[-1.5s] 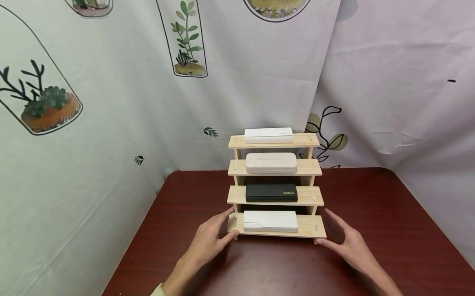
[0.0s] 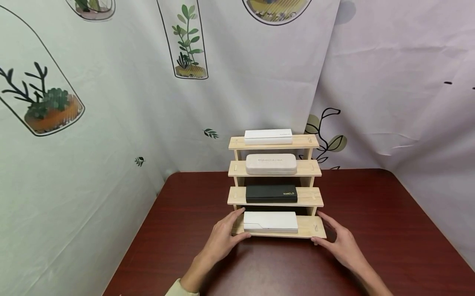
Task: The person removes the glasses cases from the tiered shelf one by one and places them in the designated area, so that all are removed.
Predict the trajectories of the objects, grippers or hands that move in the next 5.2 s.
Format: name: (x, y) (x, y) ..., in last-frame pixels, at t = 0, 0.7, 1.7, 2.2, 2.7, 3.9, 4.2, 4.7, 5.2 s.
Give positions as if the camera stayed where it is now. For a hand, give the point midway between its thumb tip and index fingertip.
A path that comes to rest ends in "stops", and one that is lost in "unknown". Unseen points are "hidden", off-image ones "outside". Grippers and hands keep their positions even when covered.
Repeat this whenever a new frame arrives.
white rectangular glasses case: (271, 222) (271, 222) (270, 222) (271, 222) (271, 223) (271, 222) (271, 222) (267, 217) (251, 199)
left hand: (245, 224) (246, 224) (246, 223) (247, 224) (247, 225) (246, 223) (246, 223) (240, 218) (222, 203)

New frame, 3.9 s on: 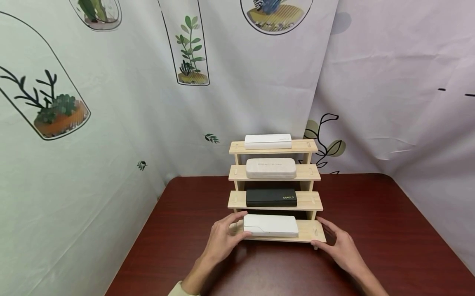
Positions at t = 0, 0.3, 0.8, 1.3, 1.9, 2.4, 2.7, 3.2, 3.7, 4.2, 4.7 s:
white rectangular glasses case: (271, 225) (271, 225) (267, 220) (251, 202) (225, 179) (210, 170) (204, 168) (198, 172) (195, 177) (194, 182) (194, 187)
left hand: (247, 226) (246, 226) (241, 220) (223, 205) (196, 185) (183, 177) (177, 175) (174, 177) (172, 183) (171, 187) (172, 190)

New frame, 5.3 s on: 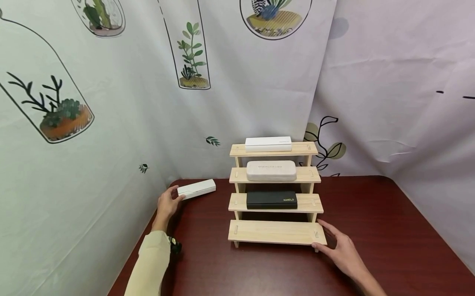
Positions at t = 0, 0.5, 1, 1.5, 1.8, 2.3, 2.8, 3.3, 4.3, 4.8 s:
left hand: (174, 192) (175, 195) (176, 195) (173, 195) (172, 194) (173, 188) (179, 186) (188, 181) (217, 185) (228, 190)
right hand: (313, 233) (313, 233) (313, 233) (313, 233) (314, 234) (314, 234) (315, 231) (317, 226) (318, 211) (316, 205)

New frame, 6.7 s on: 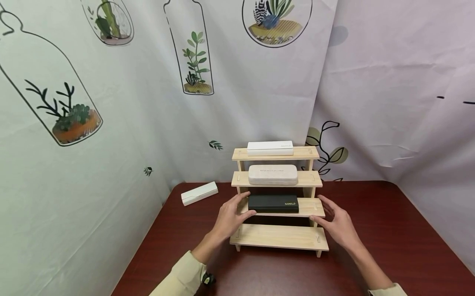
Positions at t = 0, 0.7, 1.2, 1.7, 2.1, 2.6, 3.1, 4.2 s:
black glasses case with gold lettering: (273, 204) (273, 204) (273, 203) (273, 203) (273, 203) (273, 203) (274, 204) (264, 195)
left hand: (250, 204) (250, 204) (251, 204) (250, 204) (250, 204) (250, 204) (250, 204) (239, 198)

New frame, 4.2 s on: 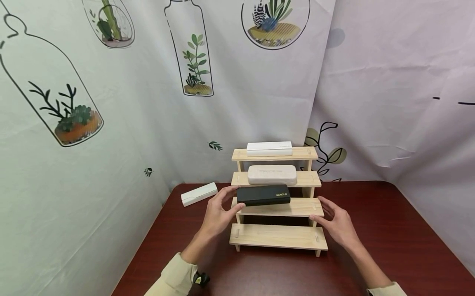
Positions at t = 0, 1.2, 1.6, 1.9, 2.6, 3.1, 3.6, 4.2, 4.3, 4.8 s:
black glasses case with gold lettering: (263, 195) (233, 180) (222, 178) (215, 178) (207, 182) (204, 190) (203, 197) (202, 202) stops
left hand: (238, 197) (208, 186) (196, 185) (190, 186) (183, 189) (182, 195) (181, 202) (180, 206) stops

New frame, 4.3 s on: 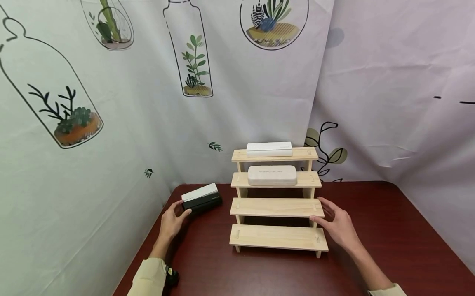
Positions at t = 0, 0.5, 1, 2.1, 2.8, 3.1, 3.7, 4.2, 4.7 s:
left hand: (180, 207) (182, 209) (182, 211) (177, 209) (171, 204) (171, 200) (183, 189) (200, 182) (217, 178)

